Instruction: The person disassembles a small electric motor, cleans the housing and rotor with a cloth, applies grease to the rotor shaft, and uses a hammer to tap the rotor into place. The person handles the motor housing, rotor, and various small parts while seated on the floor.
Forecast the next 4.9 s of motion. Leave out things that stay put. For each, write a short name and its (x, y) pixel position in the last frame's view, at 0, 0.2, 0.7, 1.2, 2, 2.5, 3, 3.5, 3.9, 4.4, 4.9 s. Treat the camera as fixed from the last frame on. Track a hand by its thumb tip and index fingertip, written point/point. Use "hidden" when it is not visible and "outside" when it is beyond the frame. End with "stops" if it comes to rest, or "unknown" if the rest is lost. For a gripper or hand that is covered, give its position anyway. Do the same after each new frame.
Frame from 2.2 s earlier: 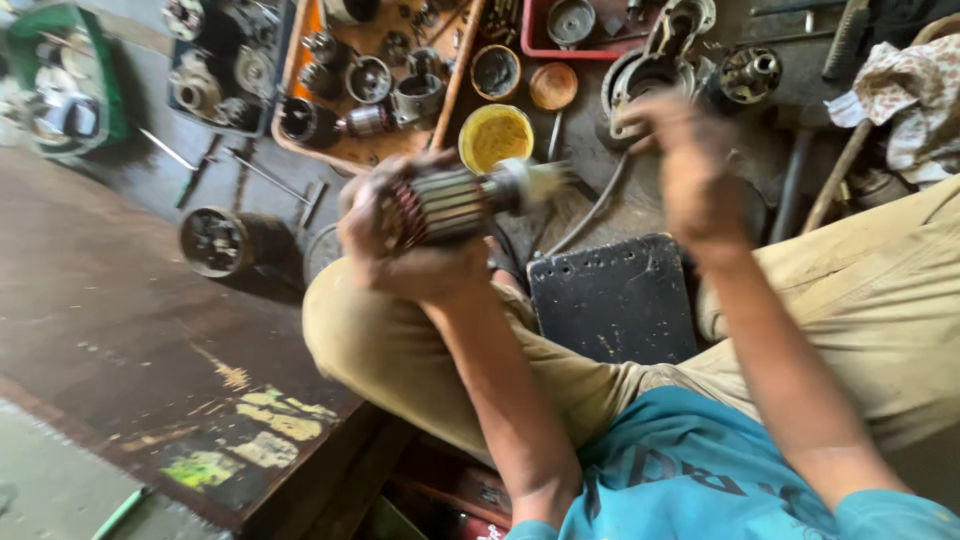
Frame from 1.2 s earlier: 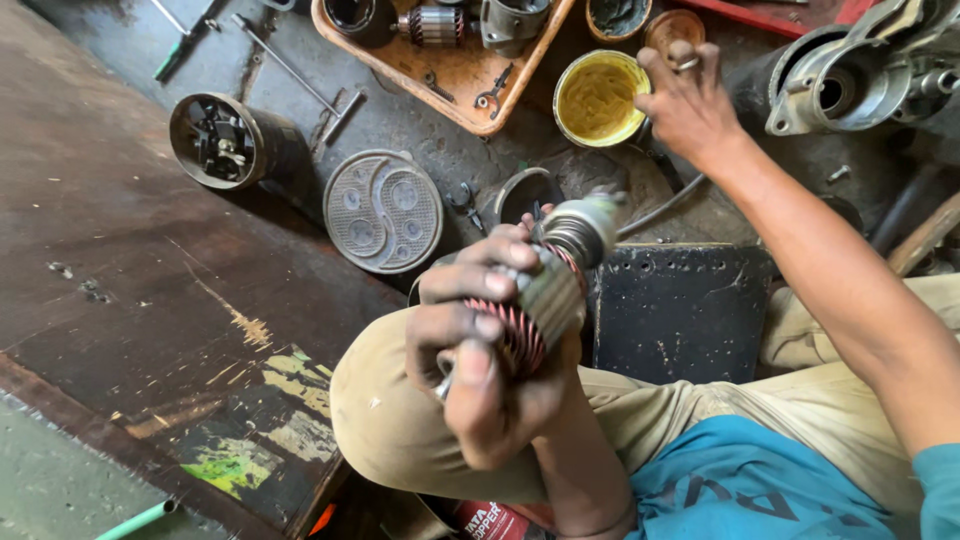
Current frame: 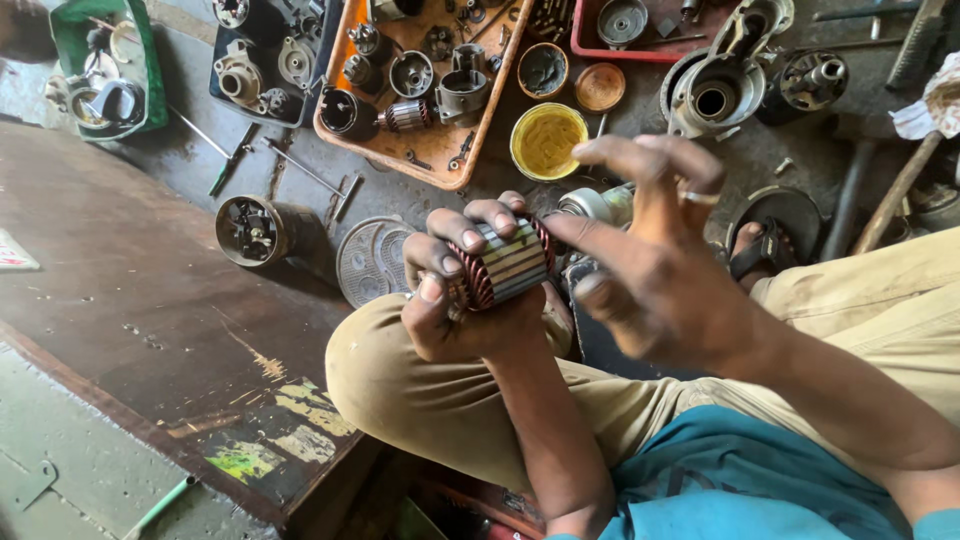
motor rotor with copper windings and pinion: (518, 255) (516, 252) (548, 194) (551, 217) (544, 233) (544, 233) (558, 236) (553, 246) (549, 252) (552, 239) (539, 194)
left hand: (432, 287)/(457, 269) (430, 271)/(456, 256) (482, 185)/(486, 152) (514, 154)/(493, 163) (497, 173)/(486, 199) (482, 211)/(470, 225) (502, 223)/(492, 240) (498, 237)/(491, 255) (486, 244)/(485, 255) (492, 227)/(486, 236) (453, 206)/(469, 179)
right hand: (572, 286)/(561, 221) (586, 297)/(561, 229) (602, 236)/(573, 183) (603, 283)/(580, 238) (601, 310)/(594, 234) (700, 297)/(627, 225) (747, 222)/(611, 209) (608, 276)/(601, 203) (701, 248)/(618, 182) (779, 219)/(642, 238) (723, 264)/(619, 225)

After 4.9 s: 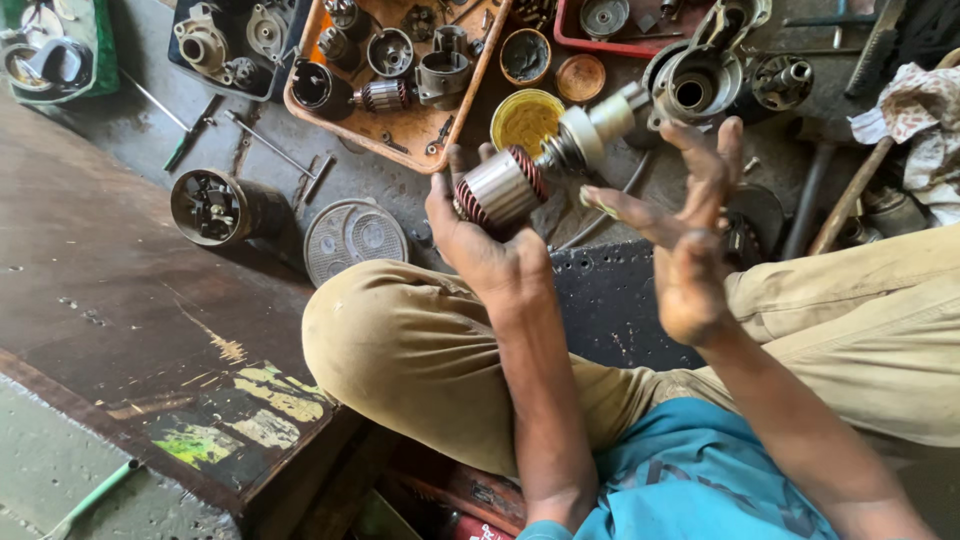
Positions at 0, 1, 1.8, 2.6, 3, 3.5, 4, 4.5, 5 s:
motor rotor with copper windings and pinion: (521, 175) (529, 167) (515, 172) (521, 169) (515, 174) (492, 189) (443, 238) (418, 260) (409, 268)
yellow grease tub: (528, 123) (528, 123) (528, 123) (528, 123) (528, 123) (528, 123) (528, 123) (517, 146) (531, 129)
left hand: (432, 183)/(449, 157) (421, 197)/(461, 164) (408, 207)/(450, 169) (415, 208)/(445, 173) (411, 210)/(451, 176) (386, 233)/(420, 194) (350, 293)/(391, 253) (324, 320)/(350, 275) (315, 328)/(349, 293)
right hand: (704, 242)/(601, 206) (660, 212)/(579, 167) (590, 241)/(586, 150) (548, 218)/(564, 135) (577, 165)/(526, 198) (621, 141)/(645, 85) (571, 150)/(539, 135) (534, 184)/(498, 195) (513, 221)/(500, 211)

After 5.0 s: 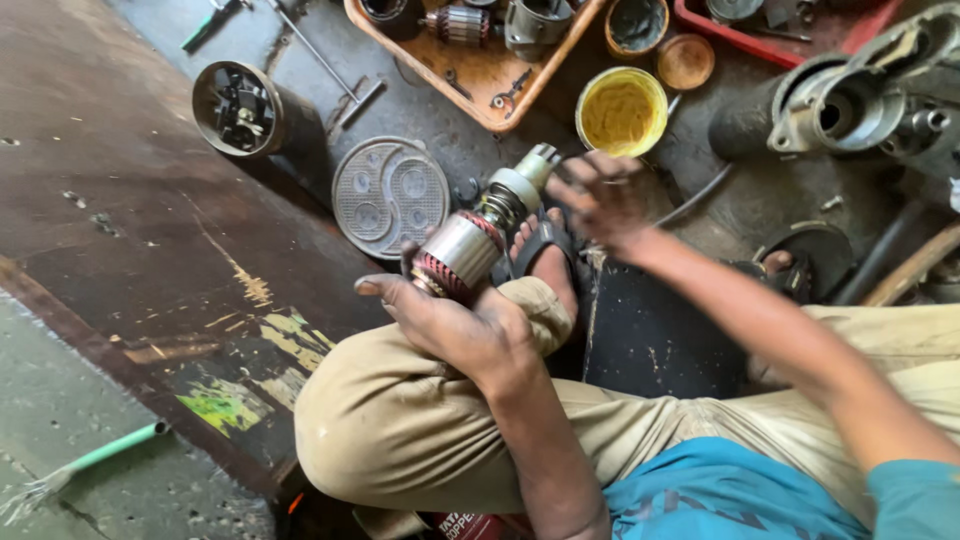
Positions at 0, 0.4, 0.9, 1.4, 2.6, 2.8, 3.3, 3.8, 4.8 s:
motor rotor with copper windings and pinion: (473, 240) (486, 241) (543, 219) (709, 165) (735, 180) (750, 175) (837, 110) (862, 95) (834, 104)
grey cast metal motor housing: (843, 102) (843, 102) (843, 102) (843, 102) (843, 102) (843, 102) (843, 102) (843, 102) (832, 79)
small black fork lever: (470, 193) (536, 176) (656, 145) (897, 179) (874, 174) (853, 209) (901, 106) (856, 86) hidden
left hand: (362, 288)/(397, 252) (377, 286)/(417, 255) (443, 221)/(464, 232) (631, 107)/(634, 126) (679, 114)/(669, 140) (710, 109)/(692, 143) (792, 43)/(775, 79) (843, 26)/(802, 77) (846, 81)/(812, 85)
right hand: (565, 202)/(556, 188) (467, 231)/(479, 177) (658, 162)/(661, 122) (894, 176)/(941, 126) (802, 178)/(850, 128) (805, 193)/(843, 146) (882, 117)/(949, 47) (828, 95)/(855, 52) (832, 56)/outside

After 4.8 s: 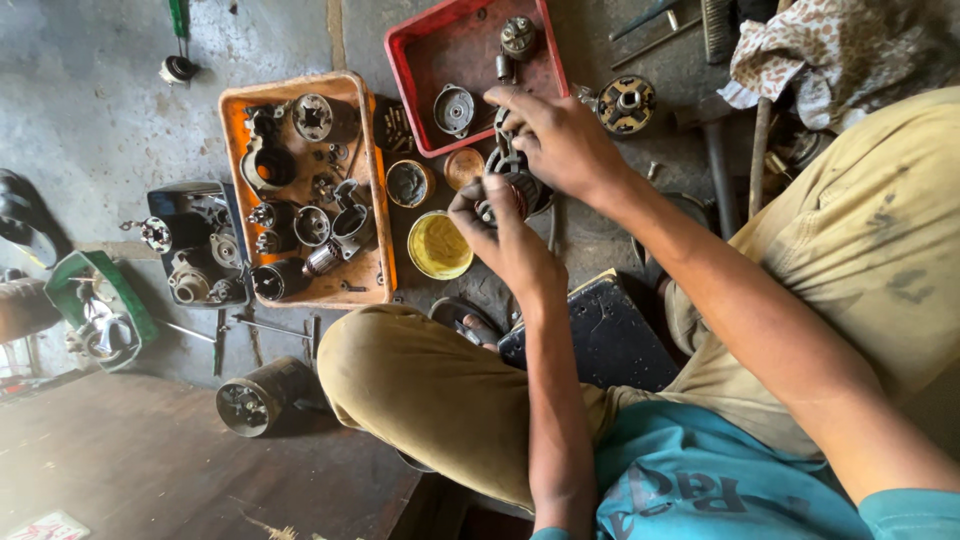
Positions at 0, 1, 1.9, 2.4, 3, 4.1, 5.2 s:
grey cast metal motor housing: (518, 154) (542, 157) (544, 164) (543, 165) (545, 163) (546, 169) (544, 171)
small black fork lever: hidden (555, 149) (573, 161) (575, 159) (577, 158) (568, 167) (564, 175)
left hand: (493, 187)/(488, 191) (540, 200)/(478, 151) (563, 196)/(492, 169) (563, 195)/(492, 166) (557, 190)/(494, 163) (532, 166)/(520, 173) (535, 184)/(525, 184)
right hand: (513, 132)/(489, 91) (563, 128)/(564, 91) (598, 154)/(590, 109) (598, 157)/(594, 111) (584, 163)/(588, 117) (583, 155)/(581, 117) (581, 177)/(576, 141)

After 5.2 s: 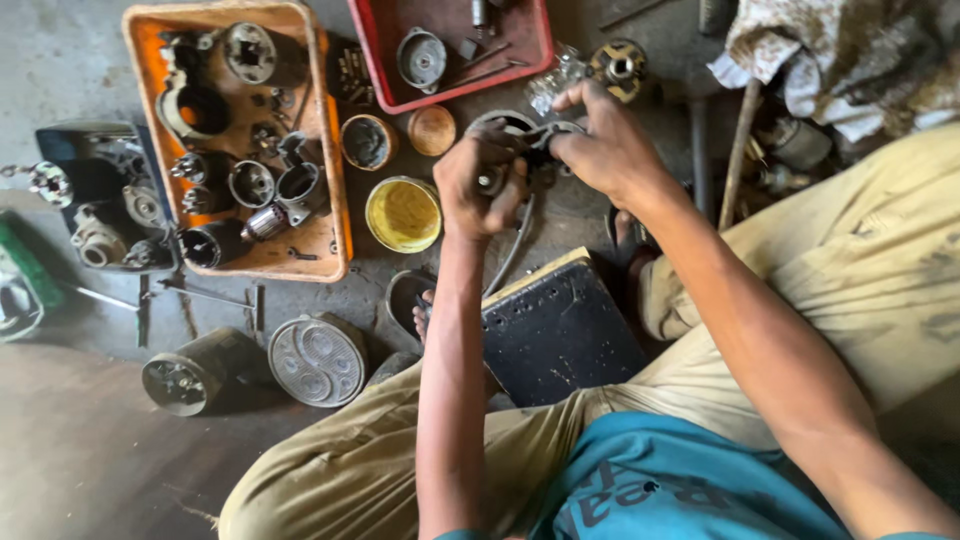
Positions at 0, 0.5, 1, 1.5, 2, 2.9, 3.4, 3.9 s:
grey cast metal motor housing: (522, 141) (529, 121) (503, 145) (519, 140) (535, 136) (536, 135) (524, 130) (536, 155)
left hand: (515, 157)/(504, 156) (517, 154)/(504, 131) (511, 198)/(455, 103) (551, 177)/(480, 107) (558, 175)/(490, 111) (556, 182)/(486, 118) (520, 175)/(473, 118) (620, 194)/(549, 100)
right hand: (562, 150)/(559, 109) (543, 133)/(550, 82) (523, 150)/(476, 90) (504, 164)/(459, 160) (511, 140)/(455, 152) (509, 168)/(528, 122) unknown

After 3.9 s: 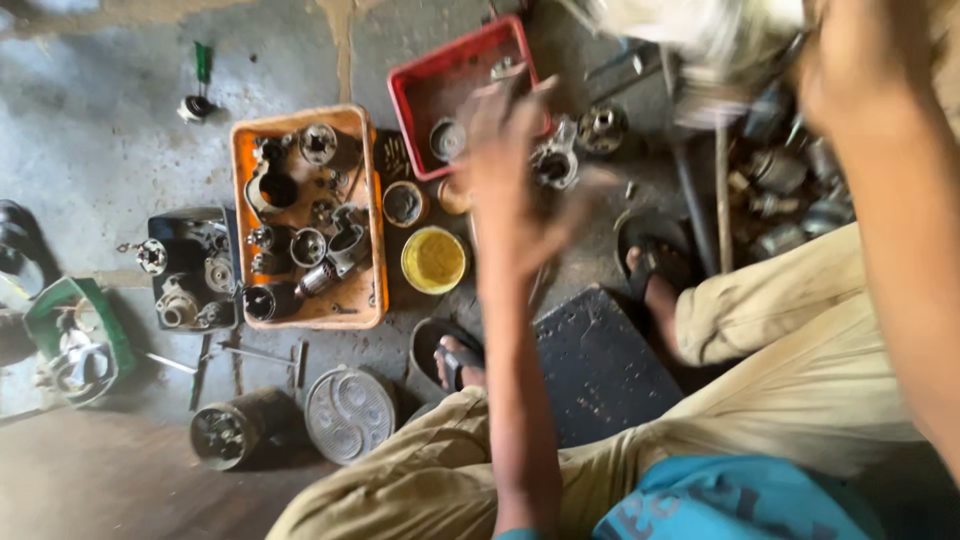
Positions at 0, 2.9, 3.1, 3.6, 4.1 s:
motor rotor with copper windings and pinion: (498, 184) (498, 184) (498, 184) (498, 184) (528, 174)
left hand: (602, 181)/(533, 102) (459, 189)/(450, 169) (538, 182)/(514, 147) (544, 199)/(523, 177) (566, 190)/(497, 158)

